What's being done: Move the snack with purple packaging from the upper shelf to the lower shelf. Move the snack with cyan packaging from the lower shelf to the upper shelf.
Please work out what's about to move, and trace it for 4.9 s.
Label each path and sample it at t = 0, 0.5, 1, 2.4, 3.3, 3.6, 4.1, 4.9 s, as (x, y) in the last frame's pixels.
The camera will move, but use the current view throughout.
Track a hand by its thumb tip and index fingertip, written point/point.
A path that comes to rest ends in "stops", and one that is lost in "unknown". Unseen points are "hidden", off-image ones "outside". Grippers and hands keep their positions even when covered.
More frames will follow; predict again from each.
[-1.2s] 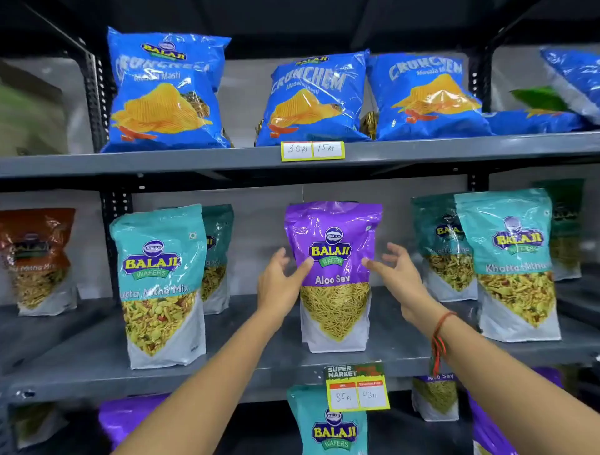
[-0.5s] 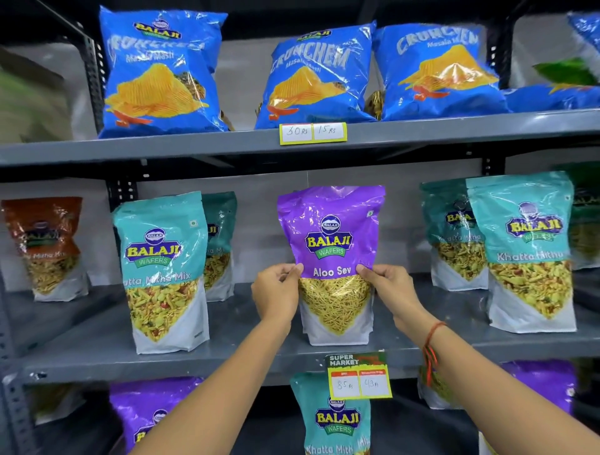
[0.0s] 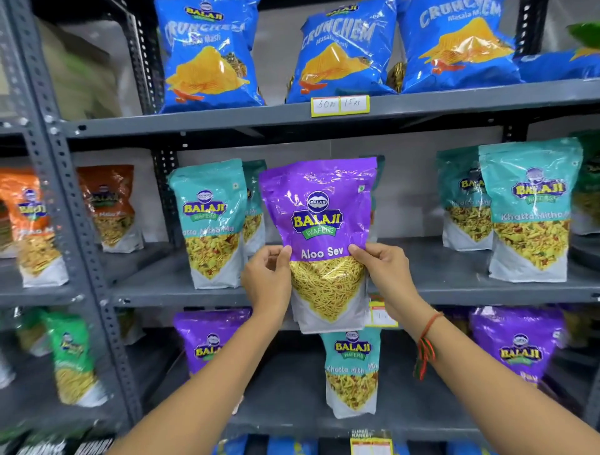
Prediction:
purple Balaji Aloo Sev pouch: (322, 246) (280, 353) (278, 371) (287, 352) stops
cyan Balaji Khatta Mitha Mix pouch: (352, 368) (352, 368) (352, 368) (352, 368) (379, 404) (372, 382) (346, 229) (334, 228)
left hand: (287, 246)/(288, 253) (246, 358)/(245, 364) (253, 375)/(254, 379) (335, 365)/(323, 363) (349, 405)/(352, 413) (335, 377)/(337, 385) (310, 225)/(309, 232) (307, 219)/(306, 218)
right hand: (347, 245)/(353, 258) (308, 352)/(303, 349) (299, 378)/(297, 373) (374, 360)/(378, 358) (405, 395)/(422, 419) (404, 370)/(405, 381) (379, 214)/(378, 219) (363, 214)/(361, 217)

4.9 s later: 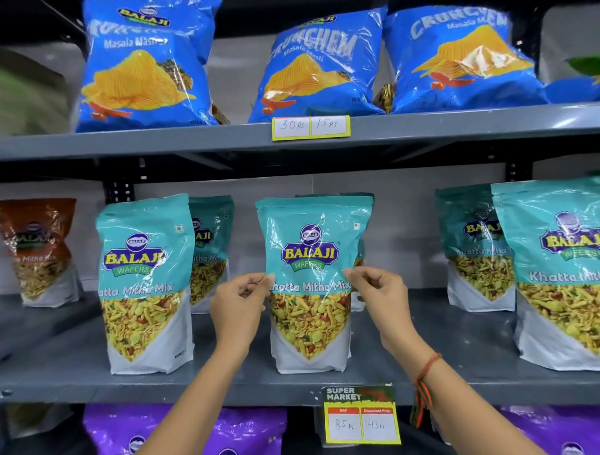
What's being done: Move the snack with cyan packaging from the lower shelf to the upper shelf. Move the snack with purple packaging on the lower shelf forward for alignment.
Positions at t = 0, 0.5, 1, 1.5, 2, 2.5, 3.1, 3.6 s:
purple Balaji Aloo Sev pouch: (239, 447) (239, 447) (239, 447) (239, 447) (239, 447) outside outside outside
cyan Balaji Khatta Mitha Mix pouch: (311, 284) (311, 283) (333, 280) (342, 277) (346, 270) stops
left hand: (271, 275)/(269, 275) (301, 369)/(285, 324) (330, 360)/(309, 318) (335, 354)/(310, 303) (237, 395)/(226, 369) outside outside outside
right hand: (346, 270)/(344, 273) (322, 369)/(326, 308) (350, 367)/(349, 309) (358, 366)/(370, 305) (307, 422)/(321, 384) outside outside outside

